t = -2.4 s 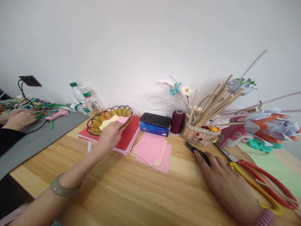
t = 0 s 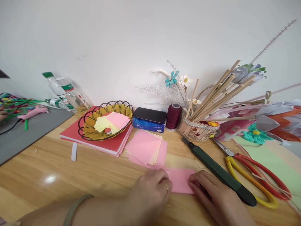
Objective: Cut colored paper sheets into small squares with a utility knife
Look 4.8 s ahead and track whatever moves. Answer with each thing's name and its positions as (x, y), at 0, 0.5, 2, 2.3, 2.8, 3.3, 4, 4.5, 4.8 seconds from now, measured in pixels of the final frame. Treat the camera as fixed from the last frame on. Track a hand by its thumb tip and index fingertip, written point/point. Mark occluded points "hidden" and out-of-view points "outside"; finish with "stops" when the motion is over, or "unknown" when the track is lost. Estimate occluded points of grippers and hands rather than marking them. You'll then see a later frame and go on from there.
pink paper sheet: (179, 180) (180, 181) (193, 177) (193, 177) (194, 176) (194, 177) (187, 179) (183, 178) (182, 178)
left hand: (167, 185)/(169, 191) (162, 182)/(167, 164) (175, 170)/(171, 174) (174, 172)/(172, 172) (173, 171)/(173, 174) (172, 169)/(173, 170) (169, 184)/(174, 185) (167, 182)/(164, 185) (166, 179)/(168, 183)
right hand: (192, 183)/(190, 188) (193, 180)/(188, 169) (209, 176)/(209, 184) (209, 175)/(206, 177) (210, 176)/(205, 174) (212, 176)/(209, 181) (218, 188)/(202, 182) (206, 187)/(196, 183) (205, 186)/(195, 183)

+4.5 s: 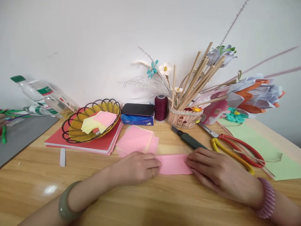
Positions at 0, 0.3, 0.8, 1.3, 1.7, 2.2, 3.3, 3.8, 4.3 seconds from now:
pink paper sheet: (174, 164) (173, 164) (173, 164) (170, 163) (170, 162) (172, 162) (167, 162) (173, 162) (179, 165)
left hand: (158, 170)/(157, 173) (157, 168)/(160, 171) (163, 172)/(161, 170) (163, 180)/(166, 172) (167, 173)/(168, 165) (168, 177)/(171, 167) (160, 177)/(160, 169) (154, 164)/(157, 157) (170, 169)/(181, 162)
right hand: (193, 168)/(185, 167) (192, 167)/(184, 166) (188, 167)/(185, 166) (190, 179)/(174, 170) (188, 180)/(173, 167) (190, 182)/(174, 167) (173, 182)/(172, 157) (188, 180)/(187, 157) (191, 147)/(191, 135)

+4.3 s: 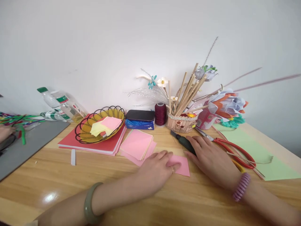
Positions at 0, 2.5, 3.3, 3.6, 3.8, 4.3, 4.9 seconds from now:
pink paper sheet: (176, 165) (166, 153) stops
dark green utility knife: (189, 146) hidden (195, 178) (192, 175) (191, 174) (188, 167) (185, 161)
left hand: (169, 169)/(178, 163) (168, 156)/(167, 140) stops

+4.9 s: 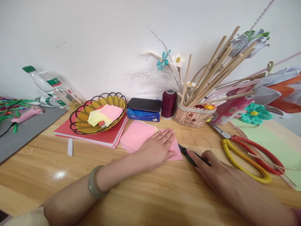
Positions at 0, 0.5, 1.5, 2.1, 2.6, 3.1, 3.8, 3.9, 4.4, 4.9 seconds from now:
pink paper sheet: (174, 149) (174, 149) (174, 148) (172, 150) (172, 143) (175, 133) (106, 106) (96, 108) stops
pink paper sheet: (137, 134) (137, 134) (137, 134) (143, 133) (143, 117) (158, 123) (164, 201) (163, 198) (176, 146) (181, 164)
dark green utility knife: (196, 161) (193, 154) (190, 136) (194, 136) (208, 146) stops
left hand: (176, 153)/(173, 135) (176, 153)/(172, 133) (176, 154)/(173, 134) (142, 138)/(144, 136) (137, 116)/(136, 121) (149, 114)/(147, 117) (183, 204)/(169, 187) (181, 199)/(170, 186) (172, 134)/(167, 133) (165, 166)/(168, 170)
right hand: (216, 169)/(187, 152) (209, 161)/(186, 146) (198, 140)/(185, 128) (195, 139)/(188, 128) (178, 158)/(175, 151) (175, 145)/(174, 136) (117, 111)/(117, 101) (120, 112)/(120, 103) (190, 148)/(183, 142) (199, 177)/(190, 173)

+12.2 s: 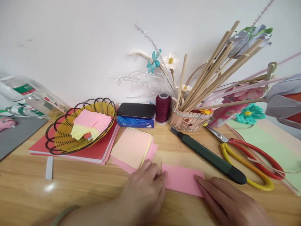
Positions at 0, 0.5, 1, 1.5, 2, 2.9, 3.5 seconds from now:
pink paper sheet: (182, 180) (184, 180) (180, 170) (179, 171) (182, 170) (180, 173) (182, 175)
left hand: (162, 177)/(166, 181) (166, 183)/(170, 177) (163, 185)/(170, 175) (157, 187)/(169, 181) (158, 188)/(170, 182) (154, 191)/(169, 190) (153, 190)/(171, 194)
right hand: (210, 194)/(195, 179) (205, 195)/(196, 178) (199, 199)/(188, 171) (199, 215)/(192, 169) outside/(179, 187) outside/(199, 187) outside/(180, 192)

